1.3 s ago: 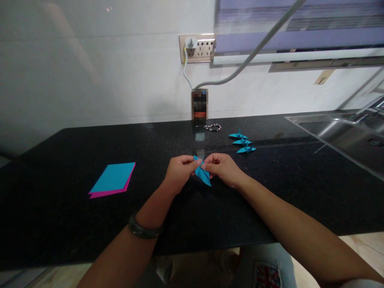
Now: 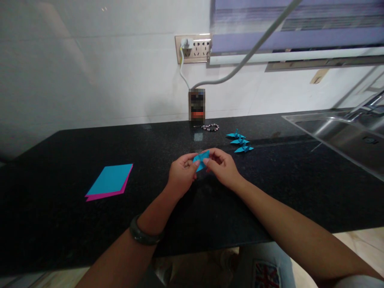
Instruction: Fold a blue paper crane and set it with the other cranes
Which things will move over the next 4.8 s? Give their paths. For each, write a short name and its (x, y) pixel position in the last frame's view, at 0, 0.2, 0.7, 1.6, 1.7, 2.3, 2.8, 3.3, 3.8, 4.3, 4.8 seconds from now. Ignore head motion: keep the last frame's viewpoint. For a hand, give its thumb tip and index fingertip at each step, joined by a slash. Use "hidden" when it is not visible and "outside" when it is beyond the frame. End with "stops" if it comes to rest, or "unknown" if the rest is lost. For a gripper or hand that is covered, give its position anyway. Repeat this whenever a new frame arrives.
left hand: (202, 162)/(199, 156) (202, 163)/(200, 156) (202, 163)/(201, 156) (200, 162)/(197, 154) (199, 160)/(195, 155) (198, 160)/(199, 162) (198, 160)/(201, 164) (201, 162)/(201, 163) (200, 162)/(200, 165) stops
right hand: (204, 161)/(202, 156) (207, 158)/(204, 156) (209, 155)/(205, 154) (210, 152)/(207, 152) (203, 159)/(203, 155) (204, 159)/(203, 156) (202, 161)/(203, 158) (201, 163)/(204, 160) (203, 162)/(204, 162) (202, 162)/(205, 163) (203, 160)/(203, 156)

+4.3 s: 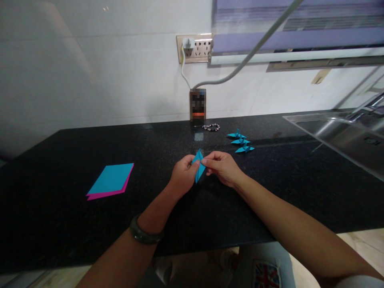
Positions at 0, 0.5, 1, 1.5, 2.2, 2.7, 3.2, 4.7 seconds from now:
left hand: (200, 162)/(200, 166) (200, 164)/(200, 167) (201, 165)/(199, 169) (200, 165)/(199, 168) (202, 166)/(203, 169) stops
right hand: (203, 162)/(206, 163) (204, 160)/(204, 156) (207, 158)/(205, 157) (211, 153)/(206, 154) (203, 162)/(206, 164) (204, 161)/(207, 163) (203, 161)/(208, 162) (200, 163)/(203, 164)

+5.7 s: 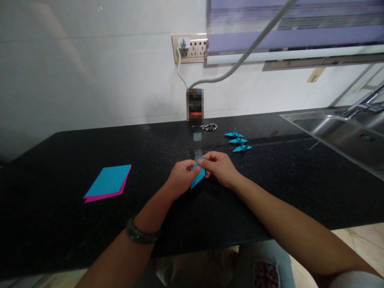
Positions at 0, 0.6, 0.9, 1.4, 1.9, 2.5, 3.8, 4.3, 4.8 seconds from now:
partly folded blue paper crane: (198, 174) (198, 173) (197, 171) (197, 171) (197, 174) (198, 175) (191, 156) (192, 158) (200, 170)
left hand: (202, 168)/(202, 172) (201, 164)/(201, 168) (198, 160)/(200, 166) (198, 161)/(201, 166) (200, 163)/(202, 166) (201, 166)/(202, 171) (192, 160)/(185, 151) (195, 159)/(194, 159) (203, 169)/(200, 171)
right hand: (199, 161)/(202, 164) (200, 159)/(198, 160) (201, 159)/(196, 157) (200, 160)/(195, 158) (201, 161)/(196, 159) (202, 157)/(204, 166) (203, 155)/(206, 158) (196, 169)/(200, 174) (198, 165)/(200, 165)

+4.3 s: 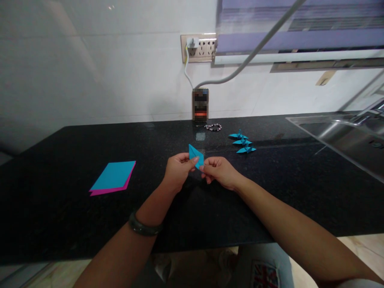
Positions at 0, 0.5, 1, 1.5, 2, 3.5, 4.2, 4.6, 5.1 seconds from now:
partly folded blue paper crane: (197, 158) (204, 169) (205, 169) (203, 167) (204, 169) (204, 162) (211, 152) (198, 159) (198, 157)
left hand: (200, 158)/(198, 158) (207, 169)/(204, 170) (207, 169)/(204, 173) (202, 162)/(203, 165) (203, 164)/(204, 166) (206, 164)/(206, 169) (200, 155)/(206, 166) (197, 155)/(201, 160) (197, 156)/(201, 159)
right hand: (200, 168)/(204, 174) (202, 164)/(204, 165) (207, 155)/(209, 168) (206, 158)/(204, 163) (203, 163)/(204, 162) (204, 160)/(206, 165) (212, 154)/(210, 155) (209, 160)/(205, 152) (202, 168)/(200, 160)

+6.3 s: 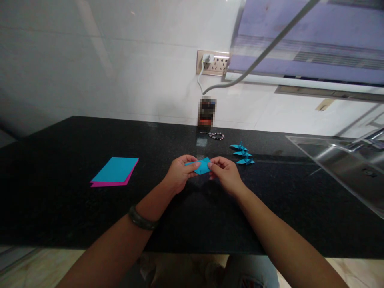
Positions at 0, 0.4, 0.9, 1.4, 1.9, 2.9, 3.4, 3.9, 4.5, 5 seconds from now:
left hand: (202, 164)/(197, 161) (207, 171)/(206, 168) (203, 166)/(201, 165) (203, 166)/(201, 165) (203, 165)/(200, 164) (202, 165)/(201, 164) (202, 165)/(201, 164) (202, 166)/(201, 164) (202, 165)/(201, 164) (206, 168)/(204, 165)
right hand: (209, 164)/(209, 164) (209, 168)/(209, 156) (212, 164)/(210, 155) (213, 162)/(210, 158) (211, 165)/(209, 156) (211, 165)/(209, 156) (210, 166)/(209, 156) (212, 165)/(209, 157) (213, 165)/(212, 163) (209, 165)/(207, 165)

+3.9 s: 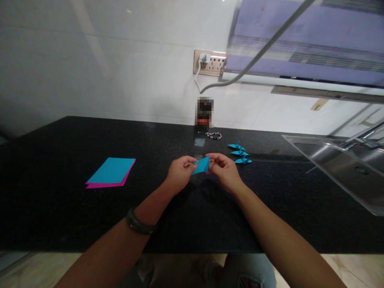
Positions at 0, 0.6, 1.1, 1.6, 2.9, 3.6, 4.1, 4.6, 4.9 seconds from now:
right hand: (209, 165)/(206, 157) (210, 165)/(210, 163) (206, 165)/(205, 165) (203, 170)/(197, 166) (204, 165)/(209, 159) (205, 165)/(203, 166) (205, 166)/(202, 164) (203, 166)/(202, 167) (203, 166)/(202, 168)

